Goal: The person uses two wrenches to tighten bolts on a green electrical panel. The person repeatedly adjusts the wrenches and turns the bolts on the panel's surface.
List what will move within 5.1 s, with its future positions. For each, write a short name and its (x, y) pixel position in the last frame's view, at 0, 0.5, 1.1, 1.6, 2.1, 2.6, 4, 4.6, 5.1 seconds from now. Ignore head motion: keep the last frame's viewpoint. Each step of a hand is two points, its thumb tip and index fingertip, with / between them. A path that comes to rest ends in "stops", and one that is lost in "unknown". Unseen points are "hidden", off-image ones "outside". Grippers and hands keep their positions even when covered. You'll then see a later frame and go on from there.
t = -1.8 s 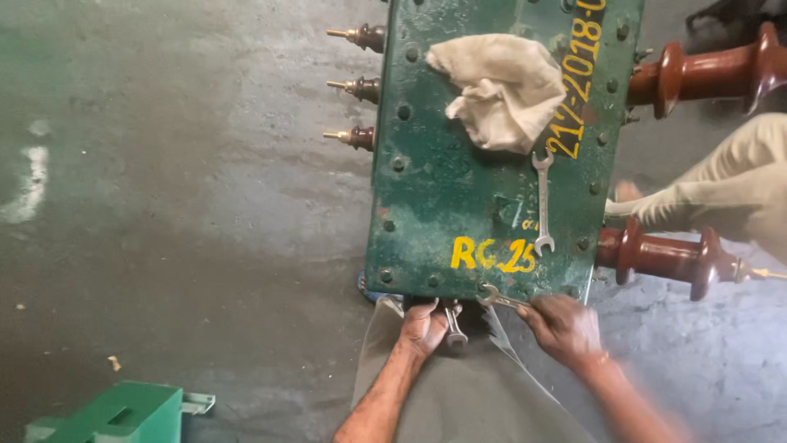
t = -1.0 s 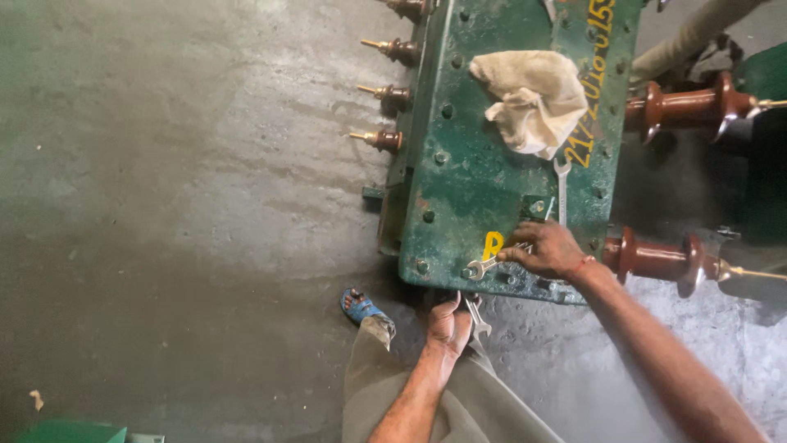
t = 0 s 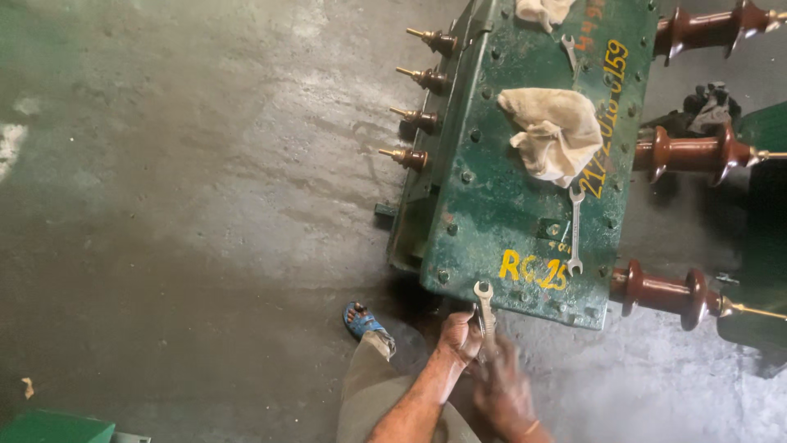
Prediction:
silver open-ended wrench: (488, 320) (469, 262) (507, 288) (489, 317) (482, 253) (514, 294) (510, 307) (499, 249) (478, 313)
right hand: (476, 363)/(483, 333) (430, 227)/(442, 218) (520, 283)/(526, 282) (481, 368)/(479, 337) (461, 230)/(455, 196) (528, 303)/(520, 284) (526, 345)/(511, 320) (487, 195)/(483, 186) (469, 358)/(458, 340)

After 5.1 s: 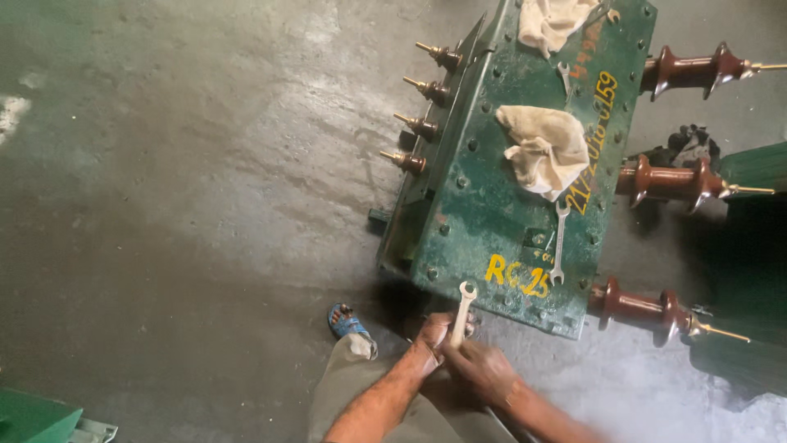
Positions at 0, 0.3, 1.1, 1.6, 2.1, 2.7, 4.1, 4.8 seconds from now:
silver open-ended wrench: (461, 320) (465, 268) (456, 314) (505, 283) (498, 306) (466, 270) (506, 285) (471, 263)
left hand: (467, 305)/(476, 307) (460, 301)/(464, 299) (466, 308)/(472, 304) (463, 303)/(471, 297) (464, 303)/(465, 305) (461, 301)/(463, 295) stops
right hand: (449, 363)/(440, 345) (432, 234)/(429, 210) (441, 357)/(432, 331) (520, 247)/(523, 247) (517, 328)/(498, 306) (426, 230)/(418, 211) (521, 266)/(524, 257) (446, 208)/(430, 191)

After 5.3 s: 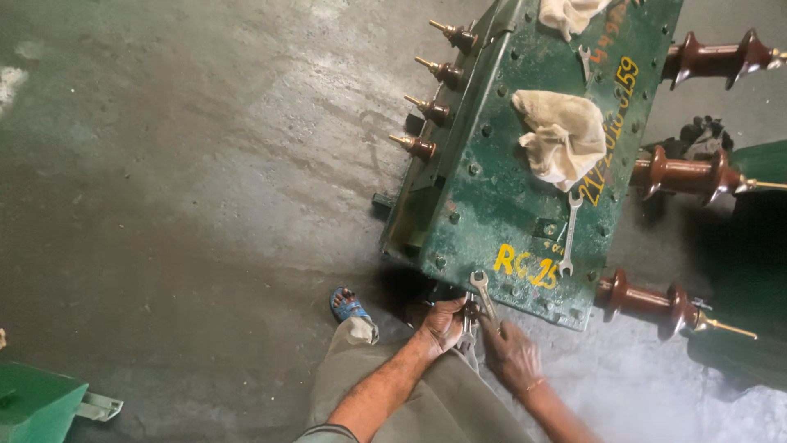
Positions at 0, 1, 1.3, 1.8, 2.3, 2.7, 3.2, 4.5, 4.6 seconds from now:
silver open-ended wrench: (488, 306) (518, 279) (475, 311) (506, 255) (506, 289) (489, 308) (495, 336) (485, 297) (473, 300)
steel double open-ended wrench: (467, 324) (471, 320) (463, 324) (469, 318) (466, 323) (466, 322) (453, 329) (462, 310) (462, 297)
left hand: (467, 292)/(475, 294) (473, 291)/(480, 287) (473, 293)/(485, 301) (472, 292)/(476, 285) (470, 296)/(476, 294) (465, 296)/(475, 296) (454, 300)/(470, 312) (466, 257)/(481, 277) (467, 259)/(482, 282)
right hand: (491, 338)/(482, 318) (536, 267)/(538, 252) (467, 360)/(455, 335) (521, 214)/(519, 212) (514, 294)/(515, 290) (489, 320)/(502, 314) (500, 345)/(506, 349) (488, 294)/(491, 307) (479, 305)/(482, 315)

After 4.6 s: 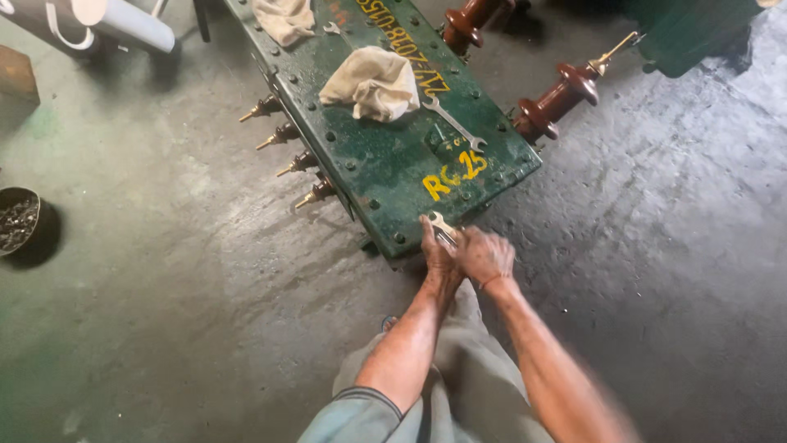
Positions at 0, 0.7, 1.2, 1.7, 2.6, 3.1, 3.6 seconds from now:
silver open-ended wrench: (451, 235) (517, 279) (459, 276) (422, 254) (439, 258) (432, 269) (423, 266)
steel double open-ended wrench: (448, 242) (478, 298) (380, 313) (370, 300) (379, 263) (386, 266) (385, 271)
left hand: (420, 217)/(447, 218) (485, 279)/(492, 288) (388, 304)/(396, 291) (380, 279)/(394, 279) (394, 244)/(404, 245) (402, 247)/(412, 246) (404, 248)/(414, 244)
right hand: (457, 234)/(470, 236) (520, 287)/(528, 288) (467, 278)/(472, 278) (428, 248)/(439, 246) (439, 258)/(456, 267) (437, 266)/(445, 285) (423, 273)/(449, 267)

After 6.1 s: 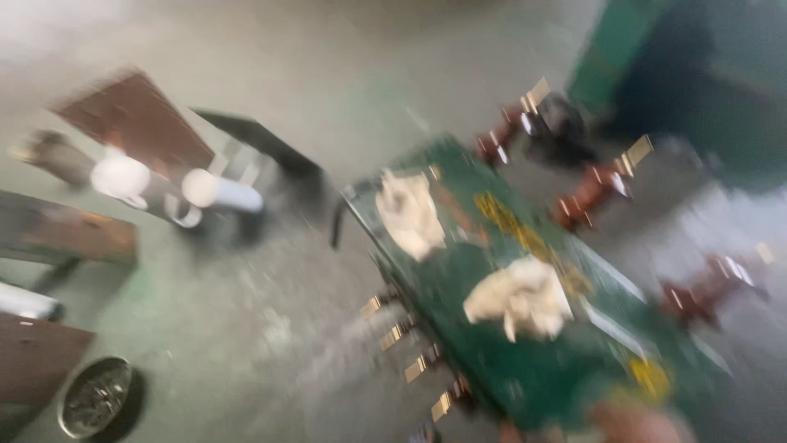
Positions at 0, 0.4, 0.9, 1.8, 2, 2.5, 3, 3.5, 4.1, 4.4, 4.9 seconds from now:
left hand: (564, 433)/(554, 429) outside outside outside outside outside outside/(538, 441) (532, 437)/outside outside outside outside
right hand: (589, 412)/(595, 405) outside outside (606, 439)/outside outside outside outside outside outside outside outside

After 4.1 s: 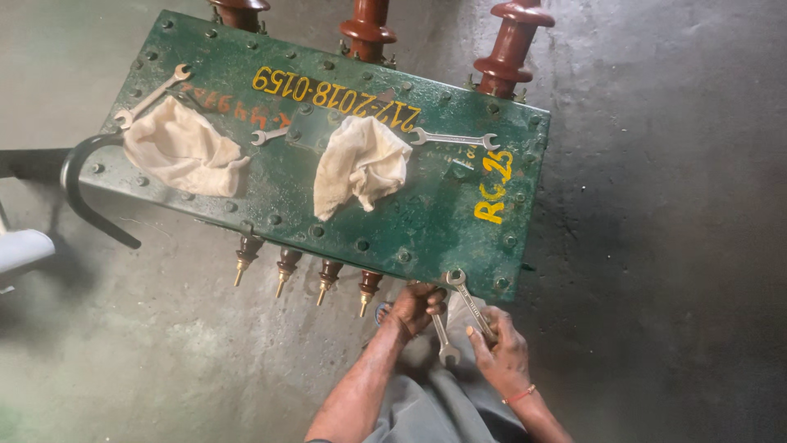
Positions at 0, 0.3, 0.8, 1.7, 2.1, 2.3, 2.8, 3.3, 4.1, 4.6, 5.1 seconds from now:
silver open-ended wrench: (473, 308) (480, 298) (490, 293) (487, 293) (474, 285) (456, 275) (448, 277) (467, 243) (434, 322) (486, 310) (470, 302)
steel double open-ended wrench: (440, 330) (449, 328) (470, 308) (440, 313) hidden hidden hidden hidden (442, 307) (441, 319) (432, 321)
left hand: (431, 283)/(433, 280) (441, 274)/(443, 271) (453, 262)/(453, 262) (440, 280)/(450, 277) (435, 274)/(442, 273) (435, 268)/(440, 264) (438, 271)/(439, 256) (451, 265)/(446, 256) (425, 269)/(449, 276) (438, 300)/(447, 283) (434, 299)/(439, 285)
right hand: (471, 330)/(484, 311) (482, 316)/(488, 303) (493, 309)/(499, 293) (493, 310)/(498, 290) (467, 277)/(470, 259) (429, 268)/(428, 249) (386, 283)/(372, 263) (464, 199)/(452, 184) (441, 355)/(433, 337) (506, 319)/(497, 321) (489, 312)/(478, 318)

